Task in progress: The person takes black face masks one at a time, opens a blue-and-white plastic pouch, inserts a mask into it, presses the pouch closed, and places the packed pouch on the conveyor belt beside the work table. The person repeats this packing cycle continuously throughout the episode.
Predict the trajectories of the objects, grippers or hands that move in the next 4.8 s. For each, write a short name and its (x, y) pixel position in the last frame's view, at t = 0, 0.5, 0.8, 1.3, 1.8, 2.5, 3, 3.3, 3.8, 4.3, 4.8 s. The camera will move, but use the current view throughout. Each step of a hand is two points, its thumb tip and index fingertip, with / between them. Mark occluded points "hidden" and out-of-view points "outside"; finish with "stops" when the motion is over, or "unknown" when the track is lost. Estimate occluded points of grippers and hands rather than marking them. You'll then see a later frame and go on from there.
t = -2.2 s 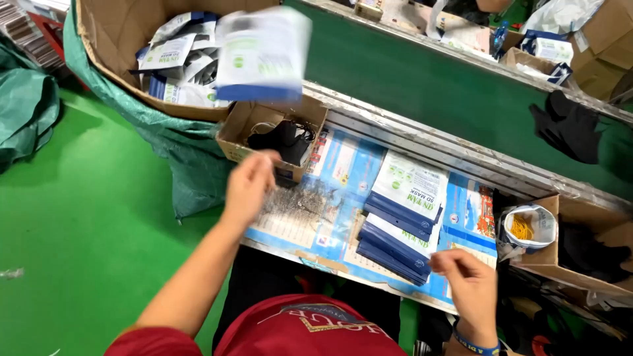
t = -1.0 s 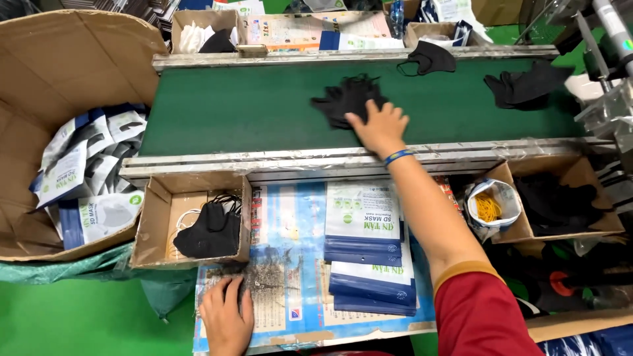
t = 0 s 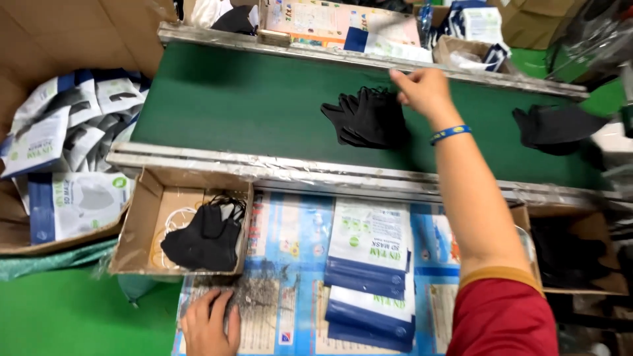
bunch of black face masks: (364, 120) (352, 136) (337, 141) (271, 339) outside outside outside outside (258, 355) outside outside
left hand: (236, 310)/(228, 293) (236, 316)/(228, 297) (234, 316)/(226, 298) (271, 354)/(267, 312) outside/(232, 322) outside/(233, 319) outside/(229, 330) outside/(246, 326) outside/(211, 345) outside/(230, 332) outside/(239, 355)
right hand: (395, 80)/(407, 94) (351, 121)/(374, 116) (337, 130)/(351, 117) (289, 319)/(291, 280) outside/(258, 311) outside/(250, 328) (280, 348)/(264, 327) (275, 346)/(273, 318) (272, 345)/(273, 317) outside/(268, 355) outside/(275, 347)

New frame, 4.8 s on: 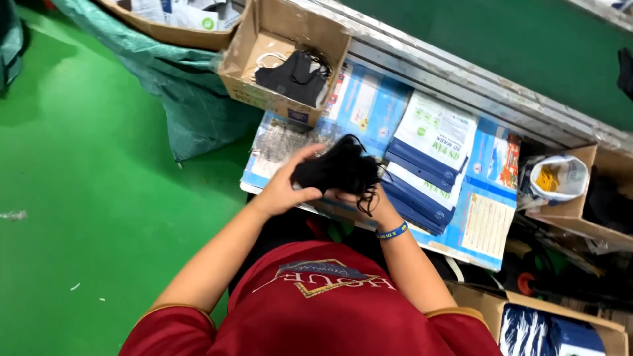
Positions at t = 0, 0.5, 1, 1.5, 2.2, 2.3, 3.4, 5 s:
bunch of black face masks: (338, 170) (349, 198) (386, 216) (389, 213) (387, 176) (385, 167) hidden hidden
blue-and-white mask pouch: (432, 136) (432, 136) (430, 130) (431, 137) (467, 169) (458, 173) (391, 227) hidden
left hand: (319, 201)/(318, 155) (349, 195)/(359, 164) (396, 211)/(396, 193) (395, 210)/(397, 196) (395, 167)/(401, 152) (394, 155)/(390, 141) (383, 213)/(387, 195) (237, 222)/(236, 223)
right hand: (335, 195)/(334, 179) (421, 172)/(420, 165) (429, 161)/(431, 152) (416, 163)/(407, 152) (422, 166)/(421, 149) (408, 167)/(413, 143) (393, 210)/(390, 206) unknown

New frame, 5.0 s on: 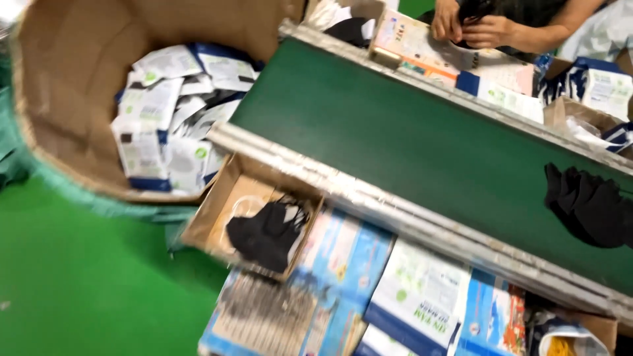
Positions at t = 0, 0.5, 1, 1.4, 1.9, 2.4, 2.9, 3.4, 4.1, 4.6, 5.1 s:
bunch of black face masks: (589, 205) (589, 205) (589, 205) (589, 205) (589, 205) (589, 205) (589, 205) (435, 141) (415, 143) (320, 324) (292, 336)

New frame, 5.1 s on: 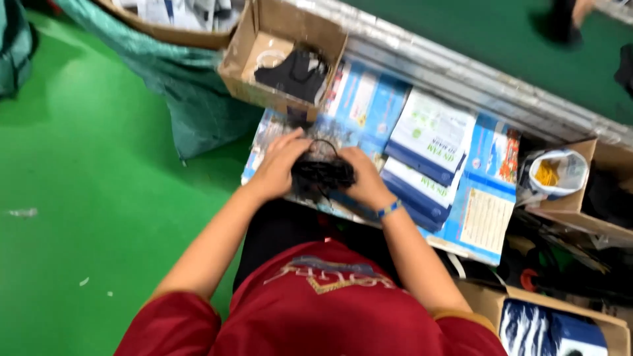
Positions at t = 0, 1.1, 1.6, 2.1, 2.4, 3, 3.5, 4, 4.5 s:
bunch of black face masks: (322, 172) (330, 167) (323, 186) (400, 213) (398, 220) (391, 177) (371, 159) hidden hidden
blue-and-white mask pouch: (430, 136) (430, 136) (430, 136) (430, 136) (432, 136) (431, 143) (430, 167) (390, 279) (397, 229)
left hand: (308, 176)/(310, 148) (321, 167)/(317, 143) (317, 187)/(325, 167) (398, 212)/(402, 186) (393, 212)/(398, 196) (390, 164)/(398, 147) (385, 176)/(396, 165) (363, 281)/(367, 283) (393, 212)/(394, 202)
right hand: (331, 188)/(331, 159) (328, 179)/(341, 158) (407, 168)/(408, 162) (419, 170)/(422, 169) (425, 156)/(420, 143) (419, 162)/(420, 146) (388, 188)/(399, 158) (378, 274)/(379, 229) (411, 213)/(417, 215)

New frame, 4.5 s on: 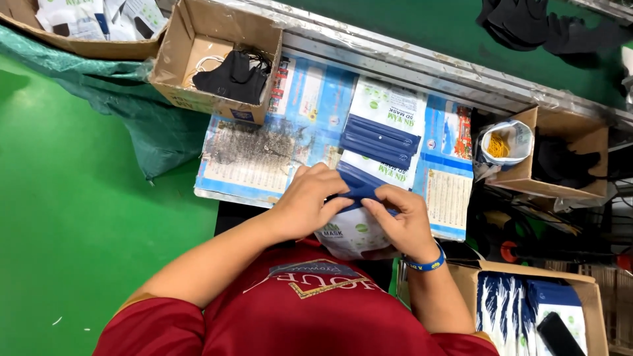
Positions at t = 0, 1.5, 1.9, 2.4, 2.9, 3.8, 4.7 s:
bunch of black face masks: (514, 20) outside (395, 1) (287, 163) (285, 174) (270, 202) (351, 216)
blue-and-white mask pouch: (386, 116) (386, 116) (386, 116) (386, 116) (386, 116) (386, 116) (372, 117)
left hand: (347, 206)/(348, 196) outside (387, 30)/outside (283, 176)/(272, 126) (292, 197)/(284, 157) (267, 205)/(277, 186) (356, 209)/(359, 192)
right hand: (369, 204)/(374, 205) (379, 16)/outside (406, 17)/(418, 1) (301, 176)/(298, 148) (302, 192)/(294, 161) (345, 171)/(342, 157) (375, 148)/(375, 135)

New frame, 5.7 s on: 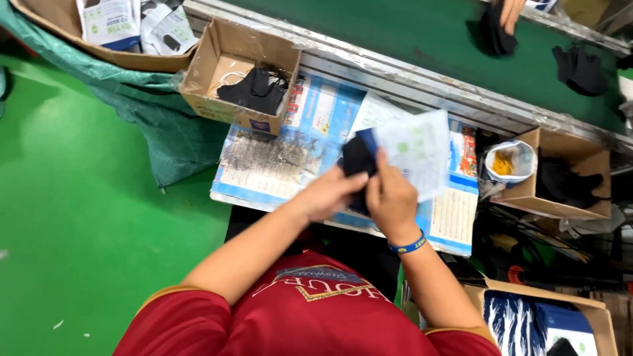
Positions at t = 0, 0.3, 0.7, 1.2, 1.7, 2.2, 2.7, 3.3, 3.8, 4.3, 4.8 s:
bunch of black face masks: (356, 168) (345, 201) (330, 201) hidden hidden hidden hidden hidden hidden hidden hidden
blue-and-white mask pouch: (404, 156) (380, 198) (366, 205) (365, 251) (369, 237) (378, 240) (381, 246) (375, 246) (369, 240) outside outside
left hand: (360, 174)/(370, 167) (351, 206)/(368, 205) (345, 216)/(355, 214) (350, 249)/(356, 246) (358, 228)/(354, 216) (363, 238)/(364, 200) (359, 232)/(356, 219) (357, 234)/(356, 226) (355, 226)/(347, 220) (331, 157)/(330, 138) (367, 153)/(352, 125)
right hand: (367, 182)/(370, 153) (356, 215)/(355, 190) (355, 224)/(348, 201) (361, 241)/(361, 226) (378, 223)/(380, 222) (393, 226)/(393, 226) (398, 228)/(398, 229) (384, 238)/(385, 233) (405, 225)/(403, 220) (447, 206)/(456, 194) (414, 146)/(419, 151)

